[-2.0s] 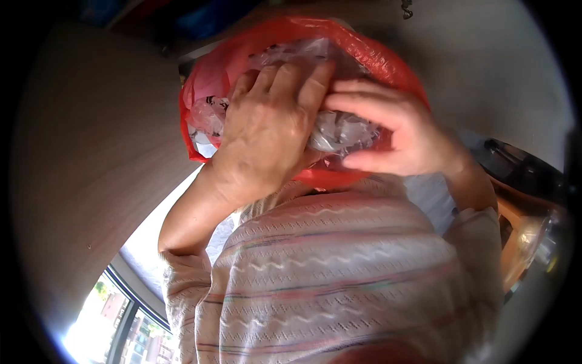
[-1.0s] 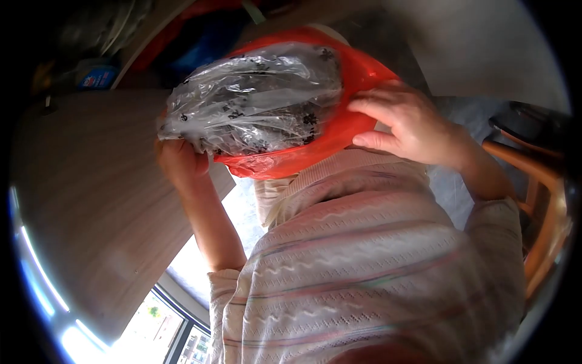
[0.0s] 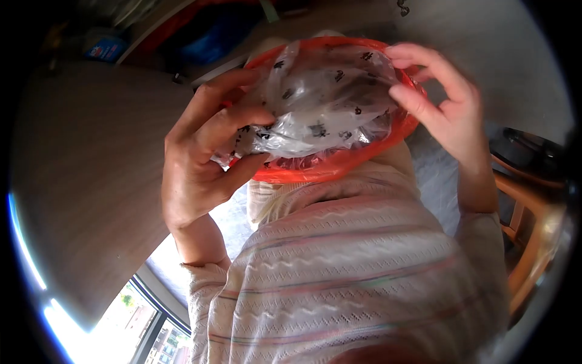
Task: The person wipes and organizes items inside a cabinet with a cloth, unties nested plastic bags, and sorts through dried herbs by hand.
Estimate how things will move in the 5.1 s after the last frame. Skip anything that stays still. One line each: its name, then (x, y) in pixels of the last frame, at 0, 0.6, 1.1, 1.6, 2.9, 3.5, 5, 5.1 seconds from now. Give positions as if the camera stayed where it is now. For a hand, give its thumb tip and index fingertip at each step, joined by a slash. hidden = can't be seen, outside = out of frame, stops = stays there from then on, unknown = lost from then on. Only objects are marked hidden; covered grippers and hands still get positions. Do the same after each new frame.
red plastic bag: (327, 164) (303, 147) (236, 94) (245, 92) (299, 148) (290, 166) (264, 146) (261, 147)
clear printed plastic bag: (316, 105) (299, 80) (311, 65) (349, 66) (324, 89) (311, 98) (306, 111) (305, 112)
clump of dried herbs: hidden hidden hidden hidden (319, 83) (313, 97) (320, 92) (320, 92)
left hand: (262, 152)/(268, 113) (237, 122)/(231, 114) (296, 156)/(296, 136) (327, 159)/(322, 137) (280, 135)/(283, 122) (273, 161)/(273, 154) (248, 189)/(248, 177) (249, 184)/(249, 171)
right hand: (389, 93)/(390, 56) (383, 52)/(385, 52) (370, 26)/(361, 20) (459, 34)/(443, 4) (365, 100)/(352, 83) (343, 101)/(329, 72) (348, 65)/(321, 49) (349, 73)/(316, 53)

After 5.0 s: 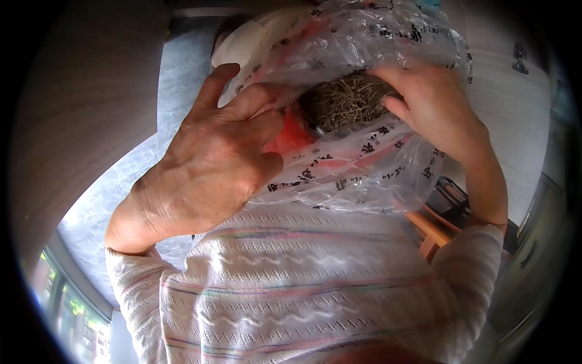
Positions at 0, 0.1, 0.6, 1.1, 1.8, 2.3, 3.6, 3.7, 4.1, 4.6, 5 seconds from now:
red plastic bag: (293, 135) (292, 135) (341, 168) hidden hidden (302, 154) hidden hidden hidden (367, 160) (367, 160)
clear printed plastic bag: (355, 123) (354, 123) (355, 133) (355, 136) (359, 144) (359, 136) (358, 144) (358, 145) (371, 154) (375, 163) (369, 162)
clump of dried herbs: (346, 102) (346, 102) (365, 107) (369, 113) (380, 119) (373, 111) (373, 98) (373, 99) (384, 102) (390, 100) (381, 98)
short whitish twig: hidden hidden hidden hidden hidden hidden (382, 97) (382, 97) (384, 105) (386, 114) (380, 115)
left hand: (250, 175)/(260, 163) (256, 171)/(267, 157) (305, 132)/(310, 114) (326, 128)/(334, 106) (344, 124)/(346, 93) (325, 99)/(324, 87) (314, 143)/(341, 104) (314, 142)/(341, 99) (335, 135)/(346, 93) (357, 126)/(367, 111) (362, 118)/(374, 102)
right hand: (393, 100)/(382, 74) (390, 107)/(376, 74) (401, 108)/(395, 94) (394, 123)/(389, 96) (398, 132)/(397, 105) (426, 130)/(426, 120) (402, 82)/(403, 66) (404, 85)/(404, 64) (435, 120)/(436, 83) (400, 132)/(410, 130) (391, 122)/(399, 122)

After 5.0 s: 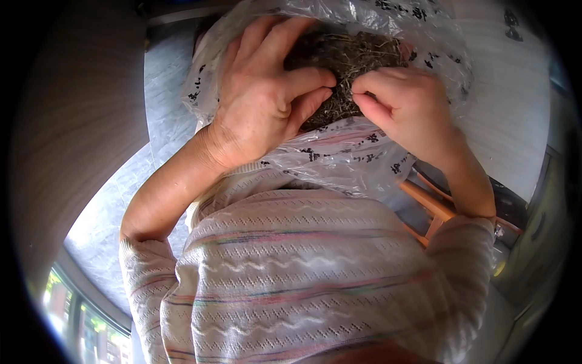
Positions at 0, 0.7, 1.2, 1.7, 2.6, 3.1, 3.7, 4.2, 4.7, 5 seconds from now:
red plastic bag: (332, 141) (332, 141) (332, 141) (332, 141) (332, 141) (332, 141) (332, 141) (311, 101) (272, 104) (272, 104)
clear printed plastic bag: (338, 141) (342, 138) (336, 141) (332, 141) (332, 140) (339, 133) (348, 131) (294, 115) (299, 114) (299, 114)
clump of dried herbs: (346, 73) (355, 69) (354, 65) (351, 65) (348, 66) (350, 74) (365, 81) (291, 46) (304, 40) (304, 49)
short whitish twig: (348, 91) (355, 91) (353, 92) (347, 90) (341, 76) hidden hidden hidden hidden hidden
left hand: (325, 96)/(334, 77) (330, 100)/(339, 80) (337, 93)/(339, 79) (328, 87)/(324, 77) (327, 82)/(321, 68) (314, 86)/(320, 49) (334, 99)/(384, 58) (271, 6)/outside (295, 16)/outside (306, 38)/(316, 5)
right hand: (360, 96)/(368, 95) (376, 95)/(378, 93) (365, 99)/(368, 96) (363, 97)/(370, 96) (356, 99)/(369, 97) (483, 114)/(477, 108) (465, 142)/(469, 137) (329, 138)/(340, 136) (351, 91)/(351, 54) (342, 73)/(330, 39)

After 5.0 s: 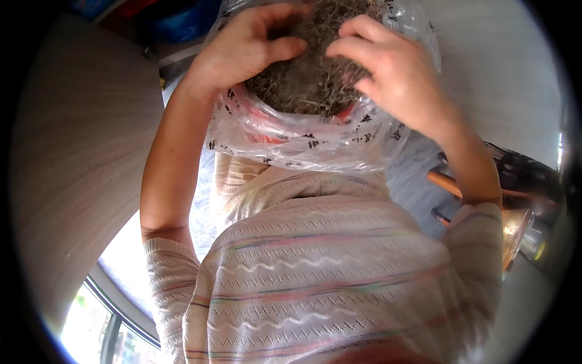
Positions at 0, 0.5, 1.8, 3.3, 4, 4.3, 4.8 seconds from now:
clear printed plastic bag: (318, 132) (330, 111) (321, 132) stops
clump of dried herbs: (311, 59) (331, 43) (317, 59) (336, 55) (316, 47) (321, 44) (348, 44)
left hand: (310, 48)/(312, 14) (301, 99)/(299, 9) (309, 52)/(315, 39) (311, 59)/(299, 35) (272, 20)/(279, 15) (287, 26)/(290, 18) (290, 94)/(287, 31)
right hand: (354, 75)/(333, 45) (358, 20)/(352, 3) (365, 54)/(358, 19) (379, 68)/(379, 20) (363, 101)/(356, 83) (348, 93)/(333, 64) (375, 57)/(376, 48)

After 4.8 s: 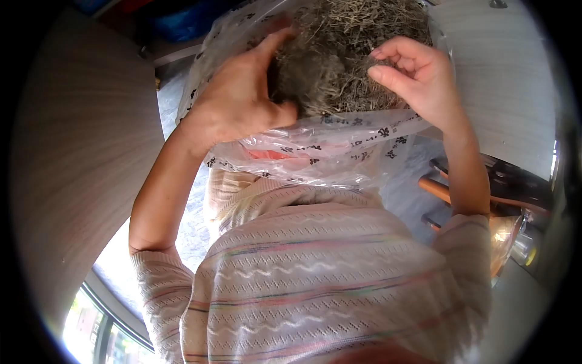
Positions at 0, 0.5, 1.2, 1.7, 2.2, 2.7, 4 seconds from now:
clump of dried herbs: (346, 56) (334, 58) (312, 50) (319, 56) (324, 57) (326, 59) (339, 61)
long pale stem: hidden hidden hidden hidden (348, 95) (375, 78) hidden
left hand: (284, 106)/(284, 40) (305, 89)/(296, 39) (242, 35)/(247, 14) (281, 48)/(273, 18) (283, 65)/(263, 7) (289, 71)/(268, 16) (300, 68)/(312, 24)
right hand: (372, 70)/(374, 61) (355, 95)/(358, 48) (391, 83)/(396, 70) (401, 96)/(403, 70) (360, 96)/(364, 94) (409, 78)/(404, 78) (362, 106)/(354, 87)

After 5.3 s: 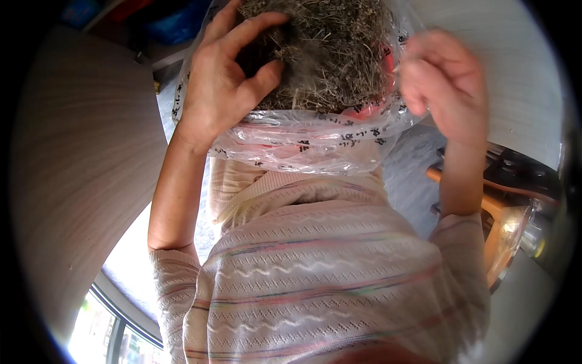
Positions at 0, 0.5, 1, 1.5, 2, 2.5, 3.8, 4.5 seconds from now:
red plastic bag: (350, 116) (350, 116) (350, 116) (311, 129) (296, 140) (313, 129) (338, 121) (338, 121)
clear printed plastic bag: (309, 127) (309, 127) (309, 127) (317, 136) (314, 145) (314, 141) (337, 128) (337, 128)
clump of dried herbs: (320, 55) (313, 54) (308, 55) (296, 57) (298, 61) (300, 55) (322, 58) (313, 61)
short whitish twig: hidden hidden hidden (301, 104) (306, 119) (314, 92) hidden hidden
left hand: (298, 76)/(284, 14) (293, 84)/(269, 24) (292, 90)/(276, 23) (276, 155)/(290, 137) (272, 161)/(290, 145) (292, 122)/(287, 99) (297, 59)/(300, 21) (298, 7)/outside
right hand: (413, 62)/(405, 59) (343, 98)/(337, 92) (349, 73)/(349, 60) (334, 76)/(319, 63) (315, 110)/(307, 105) (332, 95)/(326, 92) (457, 123)/(450, 122) (428, 54)/(433, 23)

